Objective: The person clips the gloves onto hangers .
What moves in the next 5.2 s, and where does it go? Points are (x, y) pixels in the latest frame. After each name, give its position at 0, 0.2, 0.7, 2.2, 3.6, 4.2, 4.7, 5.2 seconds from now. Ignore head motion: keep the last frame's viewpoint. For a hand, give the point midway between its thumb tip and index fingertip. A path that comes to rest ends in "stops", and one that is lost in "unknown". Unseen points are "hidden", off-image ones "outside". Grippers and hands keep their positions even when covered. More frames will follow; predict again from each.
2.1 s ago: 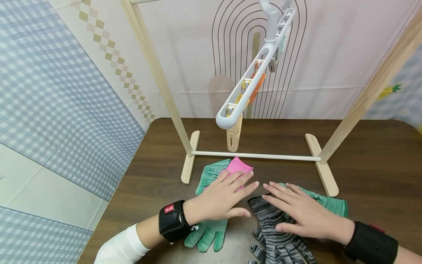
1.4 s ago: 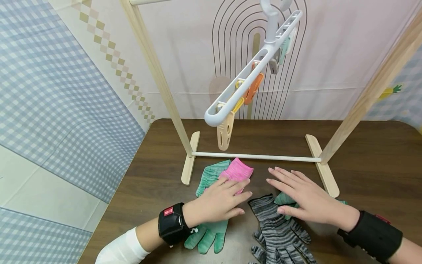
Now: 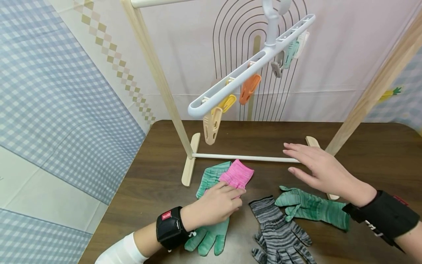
right hand: (286, 161) (289, 156) (298, 143) (310, 115) (319, 97) (315, 90) (315, 82) (320, 70)

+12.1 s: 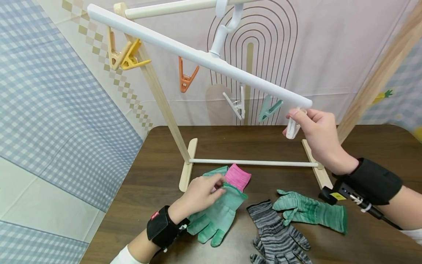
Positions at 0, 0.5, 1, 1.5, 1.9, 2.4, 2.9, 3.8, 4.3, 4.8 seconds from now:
green knit glove: (219, 212) (228, 200) (241, 187) (254, 181) (263, 178) (270, 176) (274, 174) (277, 171) stops
left hand: (227, 187) (232, 177) (240, 166) (249, 160) (260, 154) (266, 150) (267, 146) (268, 142) stops
right hand: (290, 116) (288, 116) (287, 116) (285, 117) (285, 117) (284, 118) (283, 119) (282, 120) stops

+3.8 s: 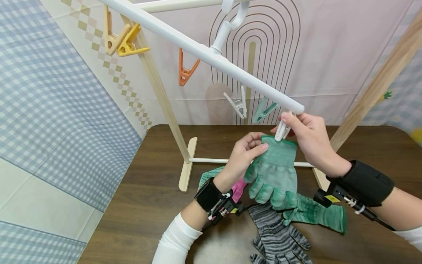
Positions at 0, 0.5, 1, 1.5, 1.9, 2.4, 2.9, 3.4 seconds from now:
green knit glove: (276, 171) (275, 170) (276, 170) (281, 168) (282, 168) (283, 165) (287, 162) (287, 158)
white hanger with colored clips: (214, 57) (214, 58) (213, 58) (214, 58) (214, 58) (217, 60) (219, 61) (222, 62)
left hand: (268, 141) (268, 140) (268, 140) (269, 145) (270, 148) (271, 153) (272, 157) (273, 158)
right hand: (282, 119) (281, 122) (281, 122) (281, 121) (281, 120) (286, 116) (291, 115) (291, 116)

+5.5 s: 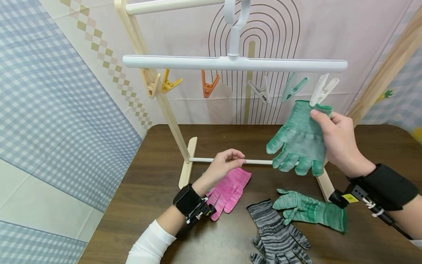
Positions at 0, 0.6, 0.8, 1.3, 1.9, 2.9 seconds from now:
green knit glove: (303, 138) (307, 136) (308, 135) (302, 133) (291, 116) (291, 116)
left hand: (245, 159) (239, 165) (238, 168) (236, 172) stops
right hand: (312, 116) (327, 121) (321, 118) (326, 114) (324, 112) (300, 98)

